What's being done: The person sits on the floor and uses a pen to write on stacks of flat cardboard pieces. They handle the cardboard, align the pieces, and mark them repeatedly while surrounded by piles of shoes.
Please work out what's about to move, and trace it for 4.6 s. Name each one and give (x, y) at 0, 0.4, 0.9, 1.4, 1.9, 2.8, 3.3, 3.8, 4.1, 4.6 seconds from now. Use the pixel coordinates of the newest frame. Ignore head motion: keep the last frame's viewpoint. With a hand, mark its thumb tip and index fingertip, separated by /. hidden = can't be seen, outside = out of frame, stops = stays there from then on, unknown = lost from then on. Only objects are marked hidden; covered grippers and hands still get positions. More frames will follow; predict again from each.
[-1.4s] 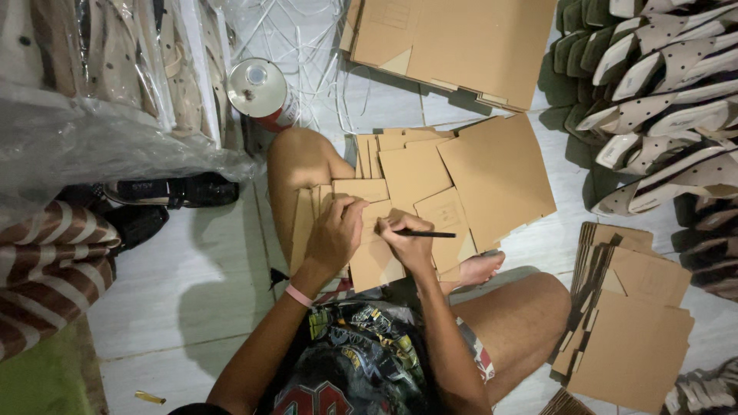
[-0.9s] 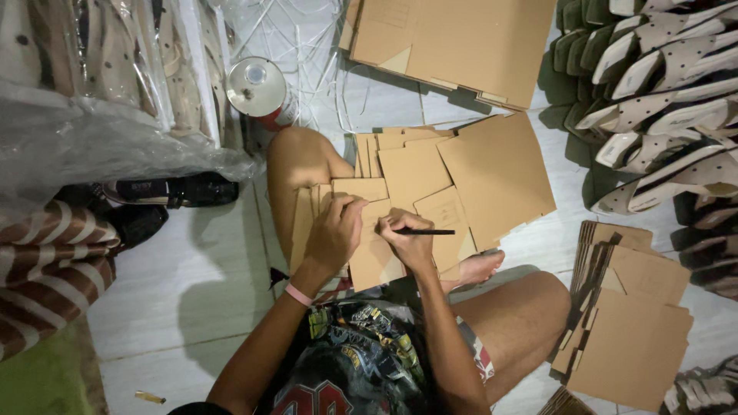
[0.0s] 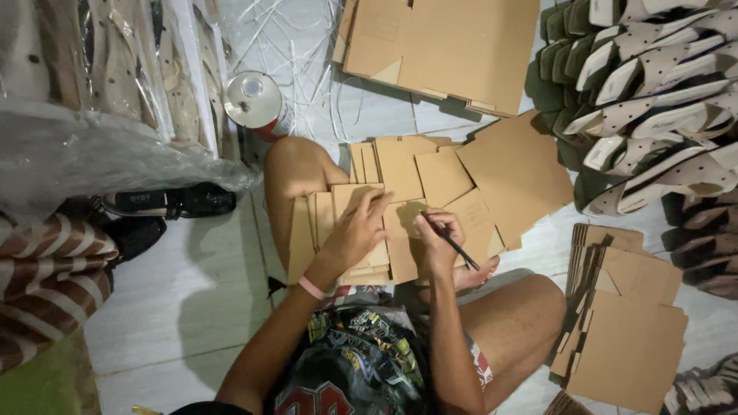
black pen: (451, 241) (417, 235) (409, 218) stops
left hand: (394, 235)/(392, 192) (365, 241)/(338, 194) (362, 244)/(338, 193) stops
right hand: (423, 218)/(431, 220) (379, 221)/(386, 221) (371, 206)/(381, 217) (367, 204)/(378, 215) (372, 205)/(382, 216) stops

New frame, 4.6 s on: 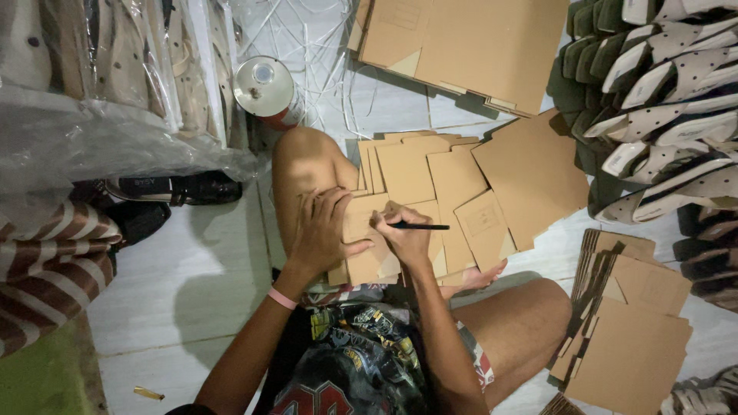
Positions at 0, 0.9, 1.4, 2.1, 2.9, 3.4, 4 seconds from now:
black pen: (416, 226) (443, 228) (517, 258) (428, 266) (436, 265) (449, 248) (463, 252)
left hand: (370, 246)/(350, 194) (347, 259)/(352, 194) (371, 236)/(362, 197) (387, 229)/(367, 206) (361, 230)/(347, 201) (379, 239)/(360, 210) (365, 238)/(356, 221)
right hand: (378, 216)/(389, 227) (404, 213)/(410, 222) (512, 233)/(512, 239) (390, 263)/(401, 270) (391, 244)/(398, 252) (418, 228)/(423, 231) (431, 231)/(439, 233)

